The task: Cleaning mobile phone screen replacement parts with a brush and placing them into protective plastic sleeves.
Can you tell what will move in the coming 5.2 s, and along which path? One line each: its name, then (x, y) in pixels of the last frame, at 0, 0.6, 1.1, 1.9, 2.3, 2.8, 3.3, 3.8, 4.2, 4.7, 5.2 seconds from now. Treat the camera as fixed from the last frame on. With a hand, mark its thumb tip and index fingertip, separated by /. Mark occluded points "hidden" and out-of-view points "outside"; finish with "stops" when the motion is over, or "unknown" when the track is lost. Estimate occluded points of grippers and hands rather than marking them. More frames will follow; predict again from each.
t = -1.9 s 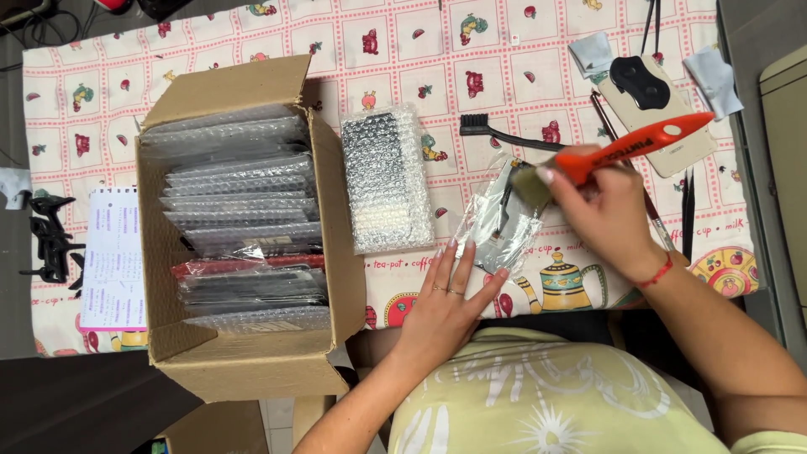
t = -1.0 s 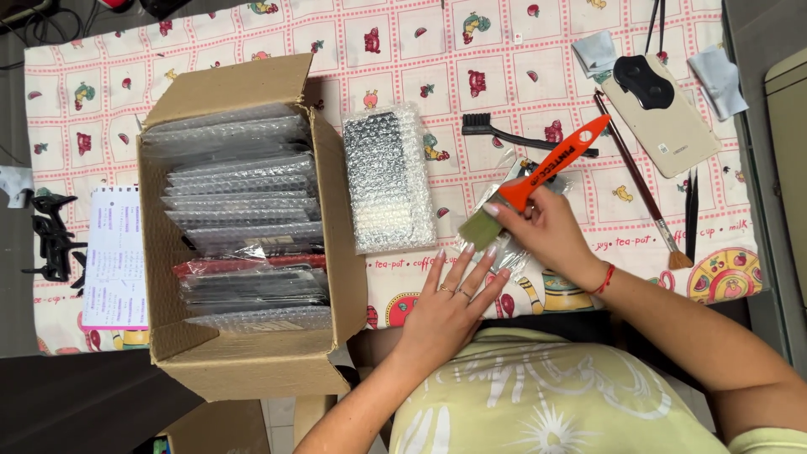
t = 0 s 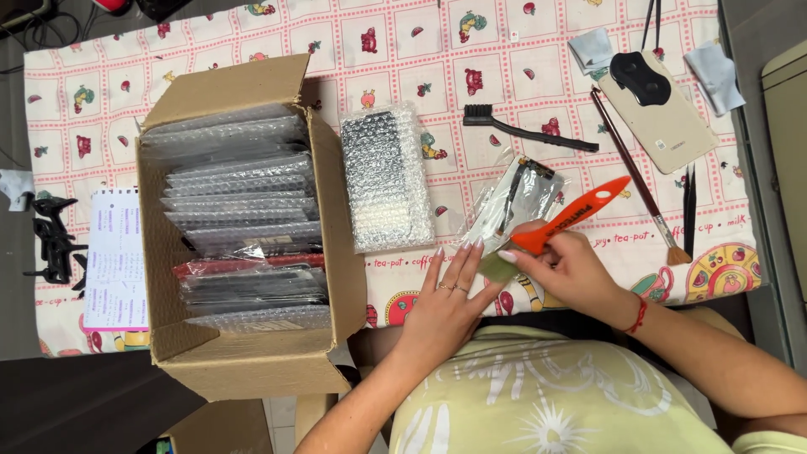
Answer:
orange-handled paintbrush: (552, 227) (613, 202) (631, 163) (603, 194) (623, 233) (674, 202) (604, 172) (612, 139) (530, 205) (515, 236) (513, 259)
phone screen in clear plastic sleeve: (514, 212) (511, 217) (514, 218) (520, 254) (531, 292) (503, 243) (505, 236) (508, 226) (492, 238) (502, 216) (502, 222)
left hand: (478, 312)/(503, 277) (475, 301)/(514, 275) (474, 299)/(516, 277) (498, 313)/(492, 280) (497, 320)/(498, 297) (482, 277)/(488, 274) (483, 252)/(473, 221) (508, 266)/(497, 229) (488, 307)/(486, 282) (490, 313)/(483, 283) (494, 316)/(495, 283)
right hand: (512, 255)/(510, 233) (551, 214)/(553, 203) (576, 182)/(582, 178) (579, 231)/(572, 227) (615, 264)/(584, 249) (640, 226)/(630, 219) (567, 205)/(559, 195) (553, 162)/(557, 147) (515, 195)/(509, 182) (483, 259)/(475, 246) (517, 251)/(494, 237)

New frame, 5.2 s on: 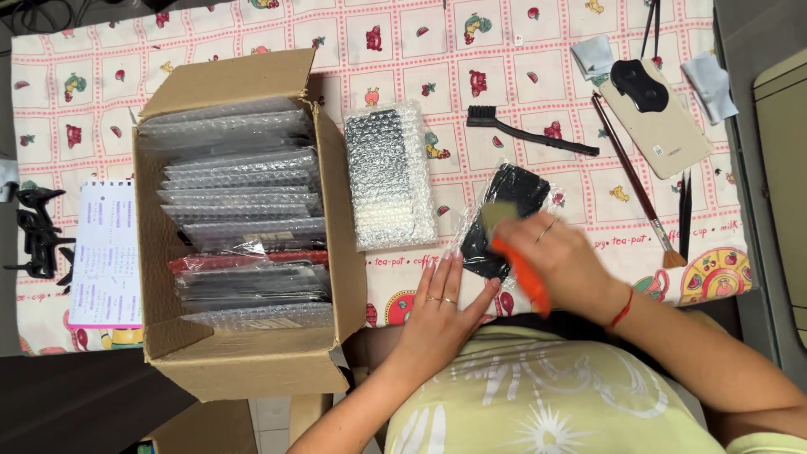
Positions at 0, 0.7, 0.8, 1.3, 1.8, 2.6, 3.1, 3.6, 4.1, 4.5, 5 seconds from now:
orange-handled paintbrush: (517, 256) (574, 218) (554, 247) (579, 270) (526, 280) (489, 298) (530, 198) (511, 311) (560, 219) (507, 309) (539, 250)
left hand: (495, 313)/(498, 280) (494, 310)/(506, 284) (495, 310)/(509, 285) (497, 309)/(502, 289) (494, 311)/(508, 285) (494, 313)/(482, 300) (493, 312)/(501, 283) (493, 311)/(492, 291) (495, 314)/(501, 284) (494, 313)/(485, 297) (494, 312)/(502, 283)
right hand: (521, 248)/(498, 233) (557, 205)/(551, 190) (551, 231)/(541, 219) (538, 295)/(525, 278) (509, 284)/(508, 279) (482, 298)/(469, 292) (519, 186)/(507, 175) (478, 294)/(466, 286) (536, 201)/(527, 184) (481, 310)/(473, 305) (527, 240)/(516, 227)

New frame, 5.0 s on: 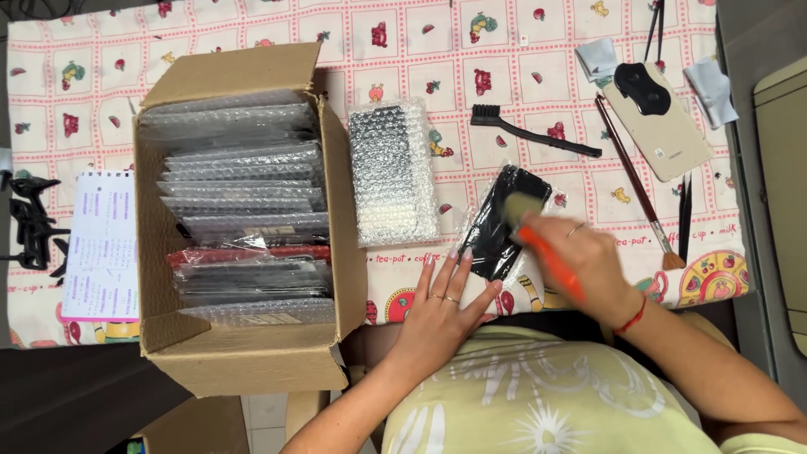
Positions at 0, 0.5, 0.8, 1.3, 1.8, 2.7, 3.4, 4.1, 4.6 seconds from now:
orange-handled paintbrush: (542, 248) (592, 223) (535, 293) (568, 225) (521, 307) (577, 184) stops
phone screen in clear plastic sleeve: (506, 222) (507, 223) (509, 223) (506, 227) (511, 224) (502, 249) (502, 296) (506, 334) (492, 331)
left hand: (495, 311)/(504, 281) (492, 312)/(506, 286) (477, 306)/(510, 289) (473, 306)/(509, 289) (477, 305)/(492, 297) (487, 320)/(490, 318) (479, 333)/(475, 334) (456, 316)/(449, 328) (453, 337)/(453, 305)
right hand: (530, 239)/(519, 226) (568, 207)/(569, 192) (543, 277)/(521, 264) (535, 227)/(531, 205) (507, 296)/(489, 284) (522, 217)/(515, 192) (512, 241)/(514, 240) (501, 315)/(471, 295) (490, 322)/(506, 309)

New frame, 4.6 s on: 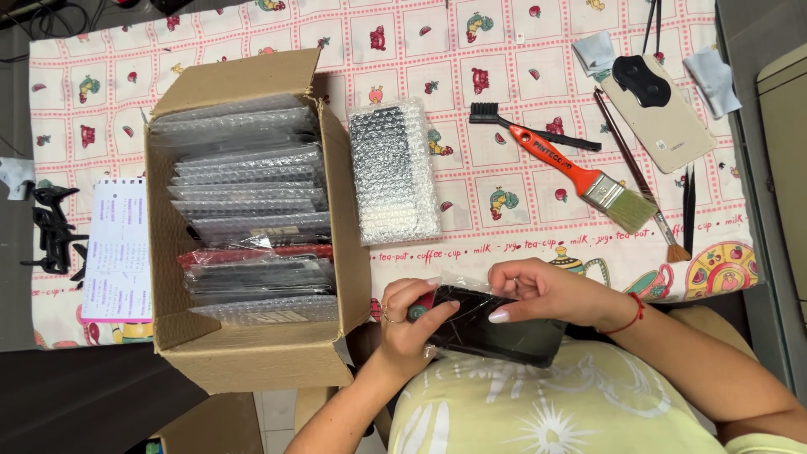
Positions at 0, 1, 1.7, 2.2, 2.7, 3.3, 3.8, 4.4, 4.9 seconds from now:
phone screen in clear plastic sleeve: (492, 325) (395, 205) (432, 155) stops
labelled bubble-wrap sleeve: (260, 231) (260, 231) (260, 231) (260, 232) (255, 253) (264, 266) (267, 266) (361, 160) (537, 190)
black phone screen with flex cable: hidden hidden hidden hidden hidden hidden hidden (369, 167) (537, 197)
left hand: (456, 333)/(455, 301) (455, 308)/(453, 305) (457, 304)/(456, 300) (467, 304)/(464, 299) (461, 298)/(464, 296) (466, 306)/(470, 299) (469, 306)/(473, 299) (491, 305)/(487, 300) (513, 292)/(510, 270)
right hand: (493, 318)/(509, 305) (414, 201)/(425, 187) (383, 199)/(380, 172) (308, 218)/(340, 221) (300, 256)/(324, 252) (310, 254)/(293, 255) (302, 269)/(322, 267) (428, 166)/(423, 161) (582, 185)/(569, 185)

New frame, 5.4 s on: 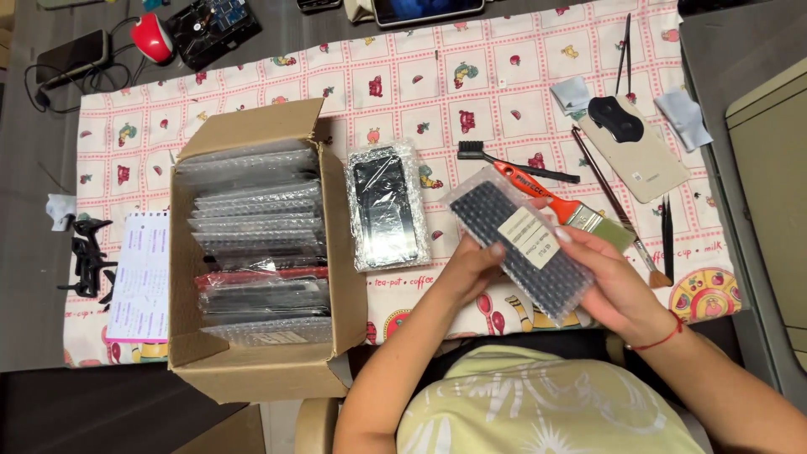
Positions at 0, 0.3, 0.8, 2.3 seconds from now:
labelled bubble-wrap sleeve: (520, 243) (509, 223) (503, 221) (500, 256)
black phone screen with flex cable: (521, 247) (510, 226) (505, 224) (627, 206)
left hand: (516, 244)/(513, 201) (474, 211)/(507, 177) (469, 206)/(502, 185) (495, 249)/(468, 213)
right hand: (555, 234)/(542, 228) (566, 284)/(543, 229) (558, 278)/(581, 252) (693, 202)/(688, 212)

